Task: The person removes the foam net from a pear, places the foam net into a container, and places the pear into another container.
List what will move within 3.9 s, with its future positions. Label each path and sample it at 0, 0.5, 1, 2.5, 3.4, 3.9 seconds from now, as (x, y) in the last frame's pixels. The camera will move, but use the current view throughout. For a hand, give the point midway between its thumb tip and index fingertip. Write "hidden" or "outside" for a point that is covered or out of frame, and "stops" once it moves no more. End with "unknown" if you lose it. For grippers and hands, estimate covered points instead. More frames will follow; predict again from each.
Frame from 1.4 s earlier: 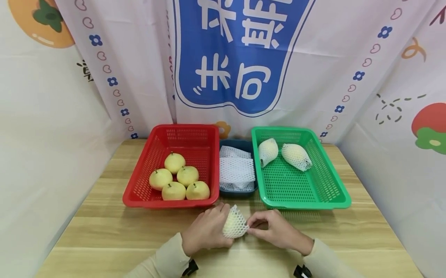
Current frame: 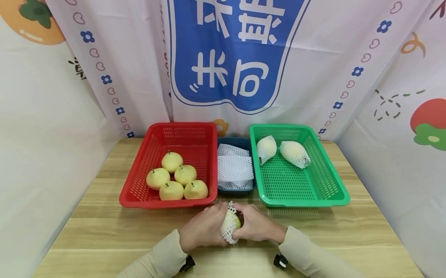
yellow pear: (232, 225) (237, 225) (247, 226) stops
white foam net: (229, 224) (228, 227) (221, 227) (240, 134) (242, 157) (239, 154)
left hand: (224, 226) (222, 227) (212, 226) (225, 132) (227, 165) (233, 147)
right hand: (223, 223) (227, 222) (236, 224) stops

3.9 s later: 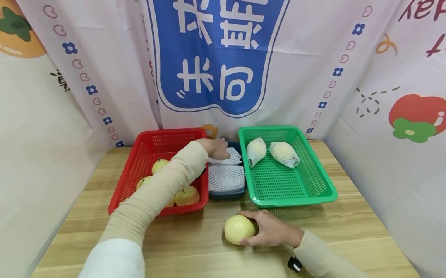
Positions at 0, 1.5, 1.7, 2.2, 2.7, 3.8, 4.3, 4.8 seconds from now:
yellow pear: (239, 229) (239, 231) (235, 229) (233, 229) (231, 229) (160, 128) (157, 144) (157, 153)
left hand: (223, 151) (232, 230) (231, 230) (229, 230) (227, 229) (158, 130) (153, 142) (153, 154)
right hand: (231, 227) (228, 230) (236, 226) (247, 196) (249, 203) stops

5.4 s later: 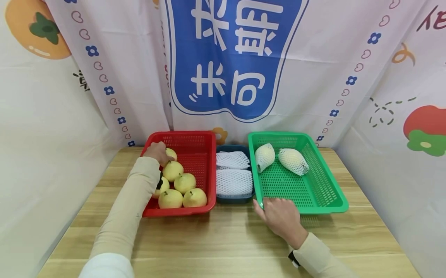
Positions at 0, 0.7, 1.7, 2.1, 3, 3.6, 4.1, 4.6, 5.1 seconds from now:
yellow pear: (292, 160) (292, 160) (292, 160) (292, 160) (292, 160) (288, 157) (289, 155) (284, 149) (269, 150)
white foam net: (294, 161) (294, 161) (294, 161) (294, 161) (294, 161) (288, 159) (288, 155) (283, 149) (268, 149)
left hand: (165, 157) (174, 140) (203, 210) stops
right hand: (257, 209) (256, 209) (256, 209) (255, 211) (277, 155) (279, 156) (284, 158) (279, 152) (261, 151)

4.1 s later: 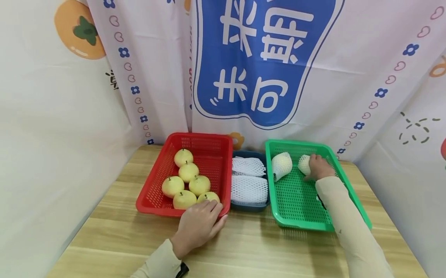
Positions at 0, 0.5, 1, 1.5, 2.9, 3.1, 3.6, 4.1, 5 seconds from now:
yellow pear: (308, 165) (303, 159) (289, 158) (265, 210) (255, 246) (256, 247) (257, 249) (256, 247) (240, 248)
white foam net: (307, 165) (302, 159) (288, 158) (264, 210) (254, 246) (255, 247) (260, 249) (260, 248) (255, 248)
left hand: (217, 213) (217, 212) (217, 212) (217, 211) (227, 242) (233, 242) (241, 246) (249, 244) (238, 248)
right hand: (302, 167) (298, 161) (280, 159) (257, 209) (248, 244) (251, 244) (253, 246) (247, 246) (257, 252)

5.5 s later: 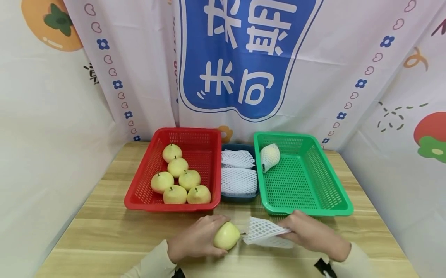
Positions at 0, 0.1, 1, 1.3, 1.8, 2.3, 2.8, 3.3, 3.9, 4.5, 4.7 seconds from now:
white foam net: (267, 232) (272, 226) (237, 157) (233, 160) (232, 169) (231, 168) (232, 171) (238, 169) stops
right hand: (267, 236) (270, 230) (240, 157) (237, 161) (240, 170) (230, 175) (222, 179) (226, 173) (259, 200) (260, 207) (261, 207)

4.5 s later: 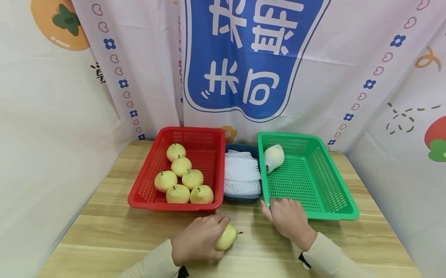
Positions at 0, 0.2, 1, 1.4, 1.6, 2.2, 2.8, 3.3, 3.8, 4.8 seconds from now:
yellow pear: (224, 236) (222, 239) (202, 165) (202, 153) (203, 154) (209, 162) (208, 166) stops
left hand: (220, 240) (218, 242) (201, 168) (199, 154) (201, 155) (205, 162) (204, 162) (216, 171) (215, 202) (214, 203)

